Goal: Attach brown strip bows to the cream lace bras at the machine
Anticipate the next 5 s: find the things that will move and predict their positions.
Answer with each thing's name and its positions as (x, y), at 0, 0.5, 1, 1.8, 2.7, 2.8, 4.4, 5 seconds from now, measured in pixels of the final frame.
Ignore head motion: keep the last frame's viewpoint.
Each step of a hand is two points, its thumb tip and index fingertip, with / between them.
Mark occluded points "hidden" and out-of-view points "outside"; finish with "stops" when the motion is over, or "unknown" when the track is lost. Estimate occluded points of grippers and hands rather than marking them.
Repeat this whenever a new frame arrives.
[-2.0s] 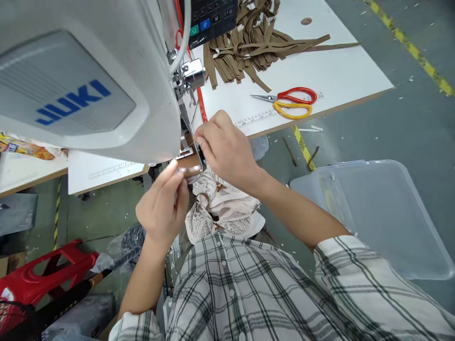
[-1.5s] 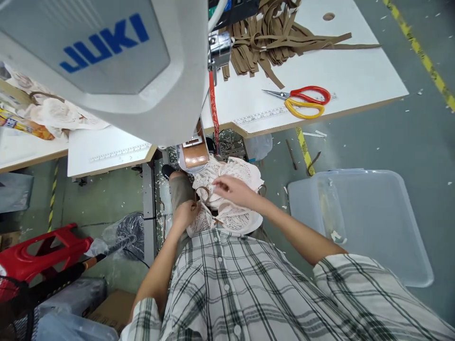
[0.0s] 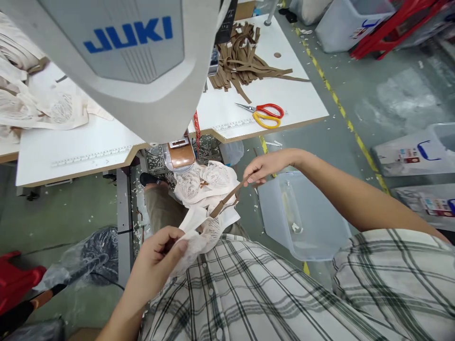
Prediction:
cream lace bra: (203, 232) (208, 223) (226, 218) (222, 205) (216, 207) (218, 202) (196, 192) (195, 191)
brown fabric strip: (226, 200) (254, 159) (225, 177) hidden (203, 167) (207, 154) hidden hidden
left hand: (184, 241)/(185, 247) (193, 198)/(191, 188) (215, 184)/(214, 198) (211, 173)/(208, 200) (214, 181)/(218, 185) (209, 178)/(215, 177) (177, 159)/(185, 157) (179, 158)/(185, 158)
right hand: (248, 163)/(251, 170) (245, 144)/(251, 164) (227, 148)/(201, 152) (219, 65)/(218, 74) (201, 156)/(195, 166) (200, 151)/(195, 159) unknown

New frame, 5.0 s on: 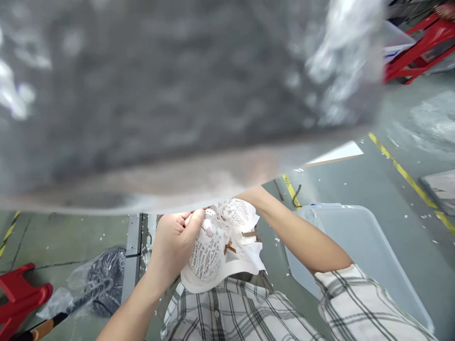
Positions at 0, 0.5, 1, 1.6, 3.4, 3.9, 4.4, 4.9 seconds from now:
cream lace bra: (219, 248) (220, 246) (225, 241) (220, 239) (230, 237) (232, 235) (234, 237) (228, 234)
left hand: (203, 209)/(208, 206) (203, 209)/(209, 206) (199, 214)/(203, 208) (187, 214)/(192, 207) (212, 220)/(210, 196) (211, 219)/(211, 196) (205, 222)/(205, 202) (186, 209)/(185, 205)

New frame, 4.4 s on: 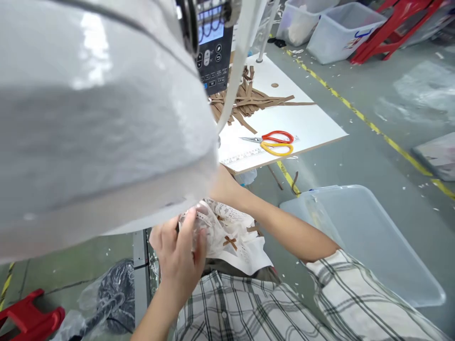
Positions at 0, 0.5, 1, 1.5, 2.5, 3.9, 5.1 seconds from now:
cream lace bra: (227, 241) (223, 238) (214, 240) (209, 248) (201, 259) (209, 300) (220, 241)
brown fabric strip: hidden hidden hidden hidden (228, 289) (194, 250) hidden
left hand: (199, 228)/(195, 209) (179, 218)/(179, 213) (170, 216)/(174, 216) (173, 216)/(173, 218) (184, 241)/(187, 251) (199, 274)/(197, 242) (173, 249)/(164, 239)
right hand: (193, 176)/(189, 177) (191, 177)/(188, 179) (187, 179)/(183, 181) (192, 185)/(192, 187) (225, 315)/(219, 332) (195, 265)/(200, 263) (258, 241)/(258, 228)

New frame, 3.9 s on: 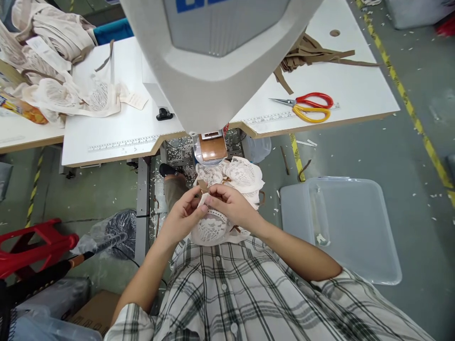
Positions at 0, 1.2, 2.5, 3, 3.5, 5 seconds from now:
cream lace bra: (213, 224) (222, 196) (233, 203) (238, 189) stops
cream lace bra: (78, 98) (78, 98) (78, 98) (50, 87) (23, 77) (87, 205)
left hand: (207, 205)/(206, 184) (177, 197)/(169, 188) (227, 223)/(223, 201) unknown
right hand: (205, 197)/(208, 199) (258, 201)/(260, 192) (232, 193)/(234, 183) (229, 184)/(227, 176) unknown

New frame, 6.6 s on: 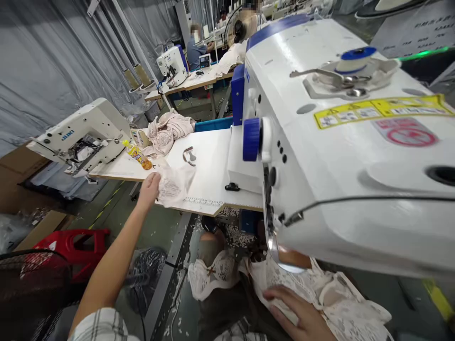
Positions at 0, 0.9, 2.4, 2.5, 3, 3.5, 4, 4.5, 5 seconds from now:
cream lace bra: (173, 182) (216, 333) outside outside outside outside outside outside outside
left hand: (163, 174)/(166, 178) (186, 277)/(185, 274) (318, 327)/(316, 321) (314, 321)/(312, 317) (317, 319)/(312, 314) (329, 317)/(320, 323) (320, 311)/(316, 315) (312, 303)/(313, 312) (320, 315)/(316, 314)
right hand: (267, 303)/(259, 294) outside (349, 305)/(335, 325) (364, 307)/(329, 313) (350, 330)/(339, 313) (339, 340)/(335, 324) (338, 337)/(333, 323) (335, 330)/(331, 320) (330, 331)/(324, 317)

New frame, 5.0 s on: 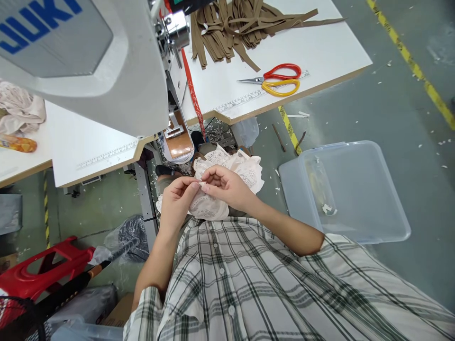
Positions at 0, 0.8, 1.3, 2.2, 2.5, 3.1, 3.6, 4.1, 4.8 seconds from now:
cream lace bra: (208, 203) (205, 203) (204, 205) (204, 201) (210, 203) (216, 197) (225, 213) (218, 216) (220, 214)
brown fabric strip: hidden hidden hidden hidden (249, 38) outside (229, 163) (225, 178) (225, 165)
left hand: (197, 183)/(199, 184) (198, 182)/(196, 189) (189, 178)/(189, 185) (195, 183)/(194, 186) (202, 180)/(199, 190) (207, 177)/(209, 184) (228, 186)/(225, 179) (224, 193)/(221, 199) (219, 190)/(216, 191)
right hand: (201, 187)/(202, 182) (200, 186)/(202, 186) (200, 185)/(201, 187) (208, 177)/(206, 171) (257, 52)/(255, 48) outside (238, 133)/(224, 147) (231, 133)/(233, 146) (222, 166)/(220, 170)

